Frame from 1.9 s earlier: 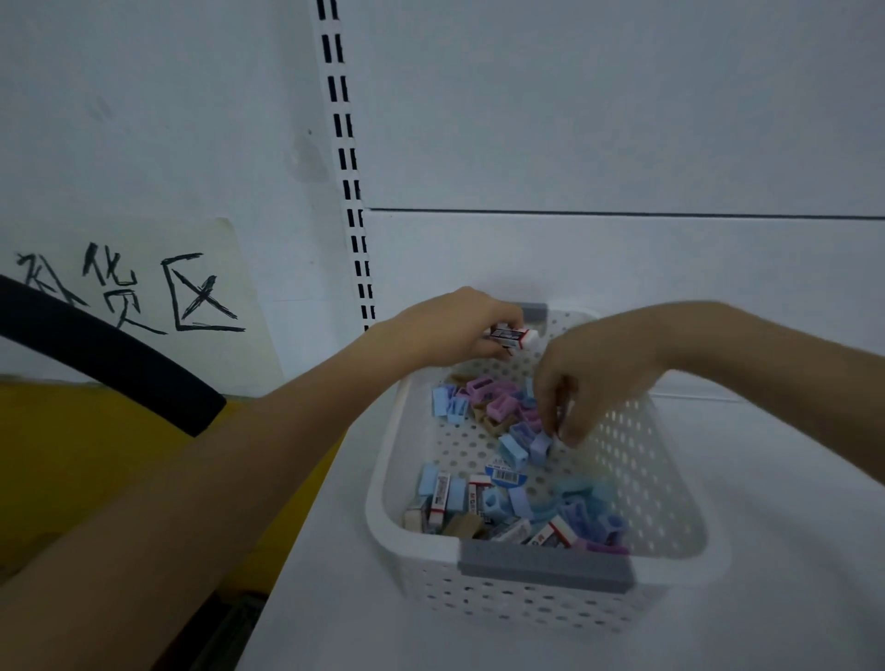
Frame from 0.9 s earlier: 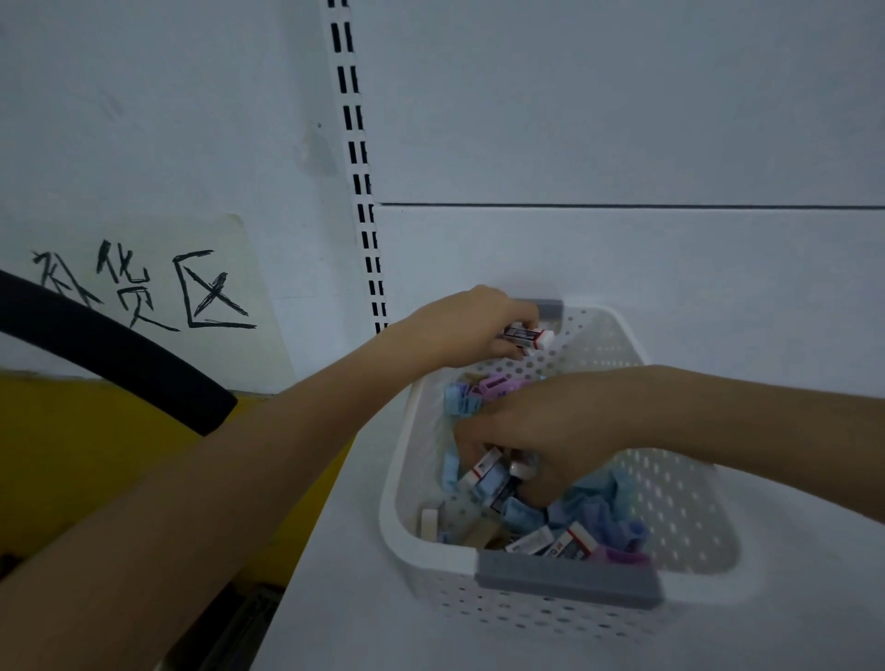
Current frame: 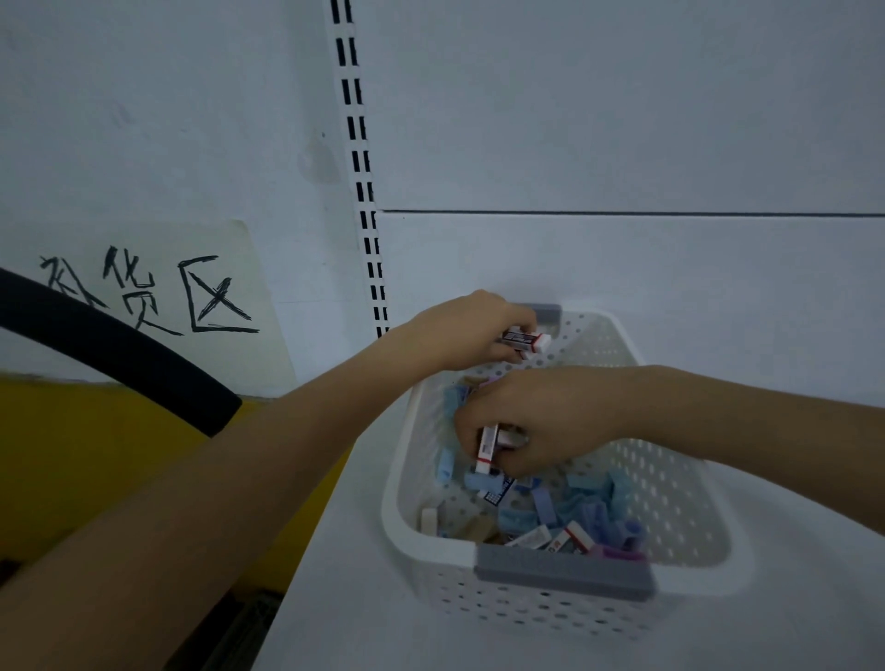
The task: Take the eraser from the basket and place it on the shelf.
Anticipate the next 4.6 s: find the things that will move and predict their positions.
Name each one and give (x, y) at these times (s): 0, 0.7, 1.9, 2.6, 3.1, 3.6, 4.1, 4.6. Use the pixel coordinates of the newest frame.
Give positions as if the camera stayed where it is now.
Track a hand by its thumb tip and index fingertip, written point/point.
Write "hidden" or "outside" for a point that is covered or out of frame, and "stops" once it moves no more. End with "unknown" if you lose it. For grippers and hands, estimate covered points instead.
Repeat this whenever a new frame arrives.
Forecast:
bunch of white sleeved erasers: (524, 340) (524, 341) outside outside outside outside hidden hidden
bunch of white sleeved erasers: (495, 444) (499, 476) outside outside outside outside hidden hidden
left hand: (520, 352)/(525, 334) (520, 351)/(525, 335) outside outside outside outside outside (545, 409)/(530, 359)
right hand: (496, 462)/(480, 456) (503, 497)/(469, 477) outside outside outside outside outside (721, 465)/(654, 352)

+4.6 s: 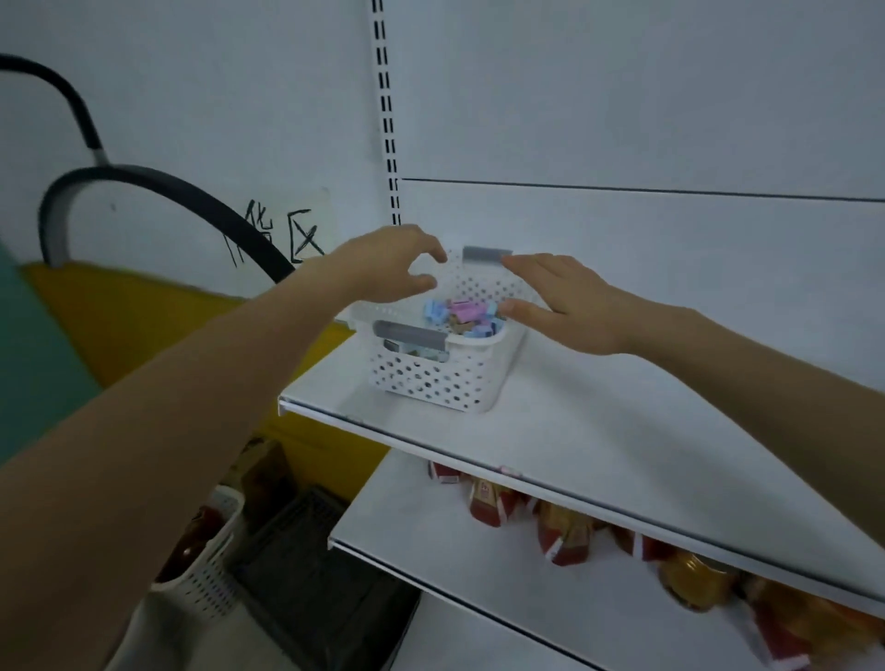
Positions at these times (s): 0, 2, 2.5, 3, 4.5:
left hand: (437, 278)/(444, 258) (434, 349)/(474, 282) (436, 341)/(476, 268) (410, 352)/(463, 275) (436, 324)/(454, 323)
right hand: (501, 301)/(500, 253) (441, 343)/(488, 318) (458, 356)/(484, 312) (472, 360)/(480, 314) (469, 310)/(470, 311)

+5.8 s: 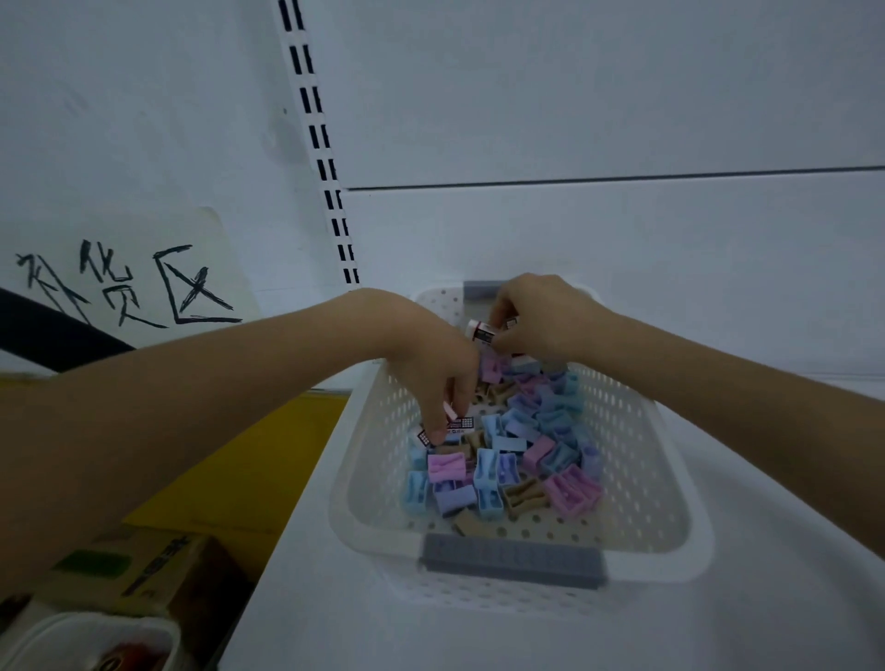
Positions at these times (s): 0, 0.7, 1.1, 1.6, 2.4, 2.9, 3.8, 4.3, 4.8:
few white sleeved erasers: (455, 419) (461, 428) (466, 351) (521, 245) outside outside hidden hidden hidden
few white sleeved erasers: (485, 331) (486, 327) (518, 316) (630, 259) outside outside hidden hidden hidden
left hand: (458, 432)/(472, 406) (456, 448)/(471, 429) (480, 385)/(476, 358) (541, 266)/(528, 239) outside outside (522, 375)/(513, 350) (488, 477)/(490, 357) (464, 476)/(471, 348)
right hand: (486, 334)/(488, 326) (487, 335)/(479, 328) (498, 327)/(493, 324) (636, 260)/(616, 264) outside outside (644, 435)/(587, 382) (516, 465)/(500, 352) (521, 471)/(504, 368)

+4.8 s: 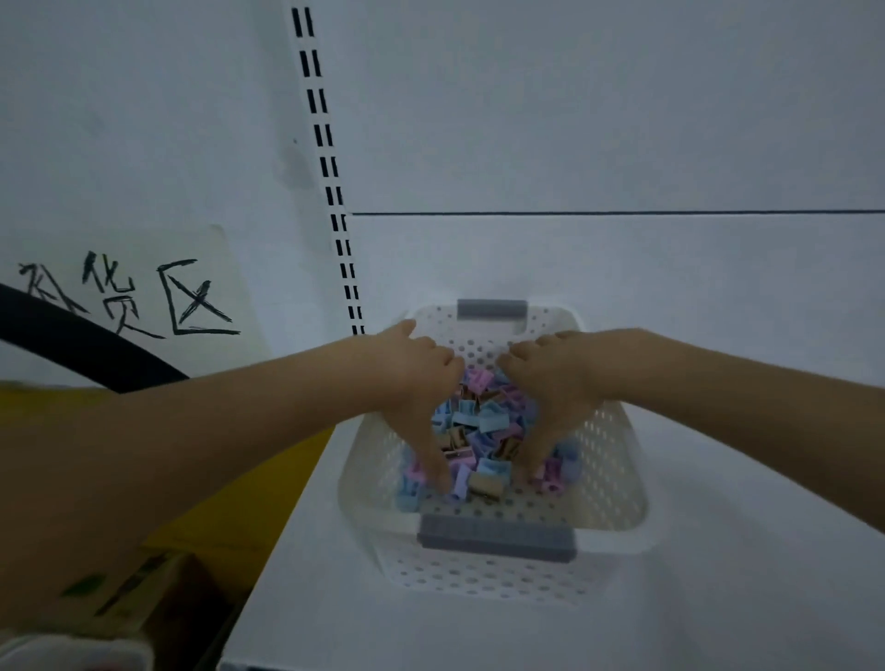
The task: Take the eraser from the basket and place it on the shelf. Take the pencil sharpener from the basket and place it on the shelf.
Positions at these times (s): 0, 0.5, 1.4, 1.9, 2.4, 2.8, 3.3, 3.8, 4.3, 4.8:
bunch of mostly pink pencil sharpeners: hidden hidden (457, 379) (445, 360) (458, 376) (462, 375) (464, 310) (537, 289) outside outside
bunch of mostly blue pencil sharpeners: hidden hidden hidden (487, 415) (494, 415) (494, 416) (531, 327) (673, 338) outside outside
left hand: (455, 477)/(462, 361) (441, 463)/(455, 384) (439, 411)/(473, 375) (444, 369)/(464, 347) (433, 407)/(478, 367) (439, 394)/(474, 365) (462, 330)/(480, 308) (532, 315)/(552, 287) outside outside
right hand: (507, 471)/(492, 379) (540, 481)/(481, 414) (510, 459)/(469, 428) (496, 446)/(451, 404) (497, 441)/(459, 425) (500, 434)/(476, 425) (529, 347)/(510, 324) (667, 364)/(651, 335) outside outside

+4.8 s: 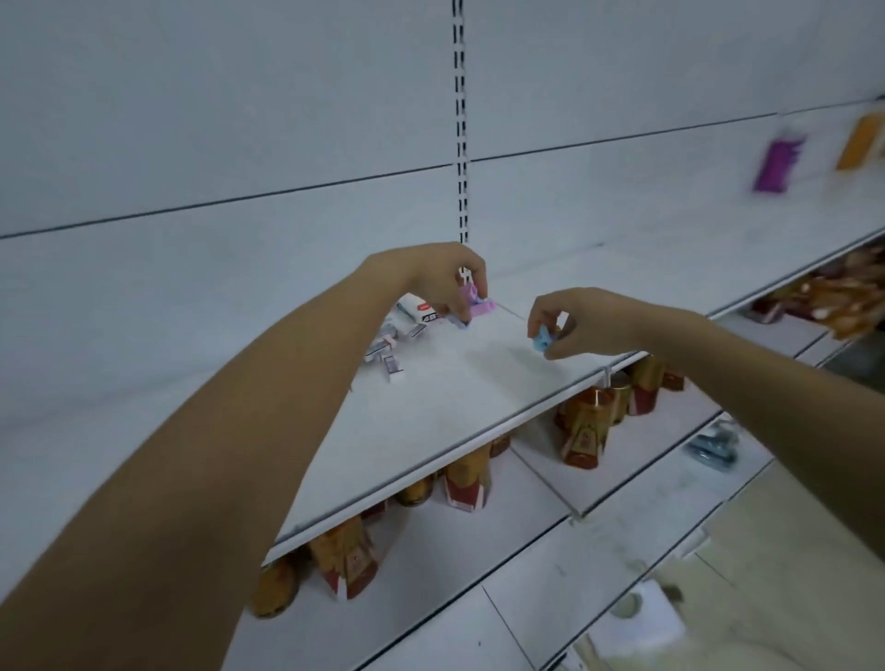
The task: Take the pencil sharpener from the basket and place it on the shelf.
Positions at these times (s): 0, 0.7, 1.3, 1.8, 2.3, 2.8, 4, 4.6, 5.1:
bunch of mostly pink pencil sharpeners: (474, 297) (570, 264) (561, 274) stops
bunch of mostly blue pencil sharpeners: (543, 338) (609, 265) (592, 273) (583, 273) stops
left hand: (468, 318)/(480, 298) (574, 268)/(572, 258) (571, 281)/(553, 277) (548, 256)/(533, 247) (309, 305)/(286, 286) outside outside outside outside
right hand: (540, 354)/(529, 337) (609, 276)/(599, 265) (596, 274)/(570, 284) (588, 271)/(569, 277) (417, 404)/(382, 391) outside outside outside outside

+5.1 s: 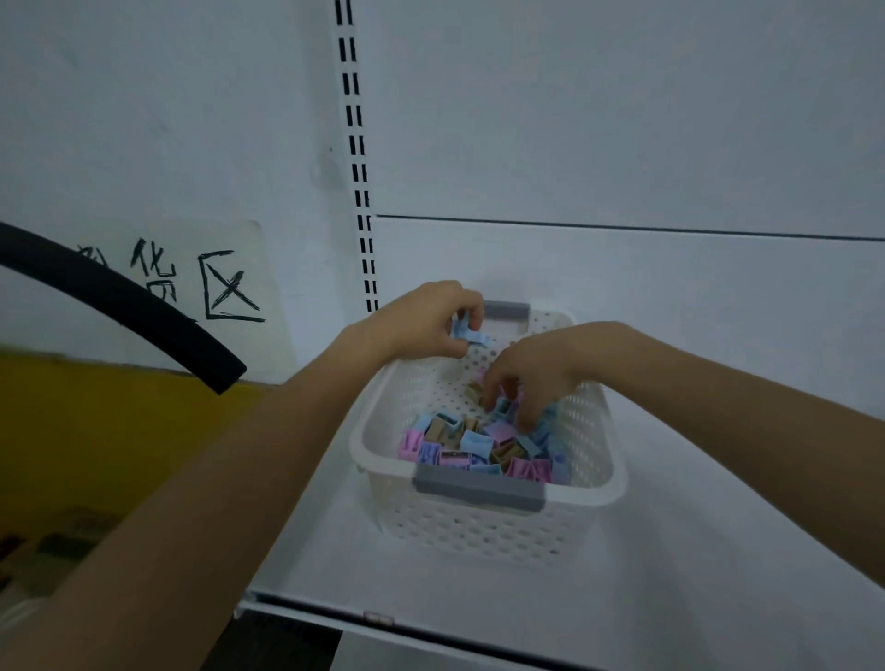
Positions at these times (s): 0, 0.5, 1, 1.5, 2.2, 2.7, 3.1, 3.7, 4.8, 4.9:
bunch of light blue pencil sharpeners: (467, 331) (468, 328) (469, 320) (583, 271) outside outside outside outside hidden hidden
bunch of pink and purple pencil sharpeners: (507, 405) (498, 411) (486, 406) (651, 331) outside hidden outside outside hidden hidden
left hand: (466, 346)/(474, 331) (469, 341)/(474, 326) (473, 334)/(473, 317) (581, 292)/(588, 269) outside outside outside outside outside outside
right hand: (507, 430)/(476, 405) (492, 438)/(466, 420) (483, 423)/(466, 409) (656, 346)/(627, 325) outside outside outside outside outside outside

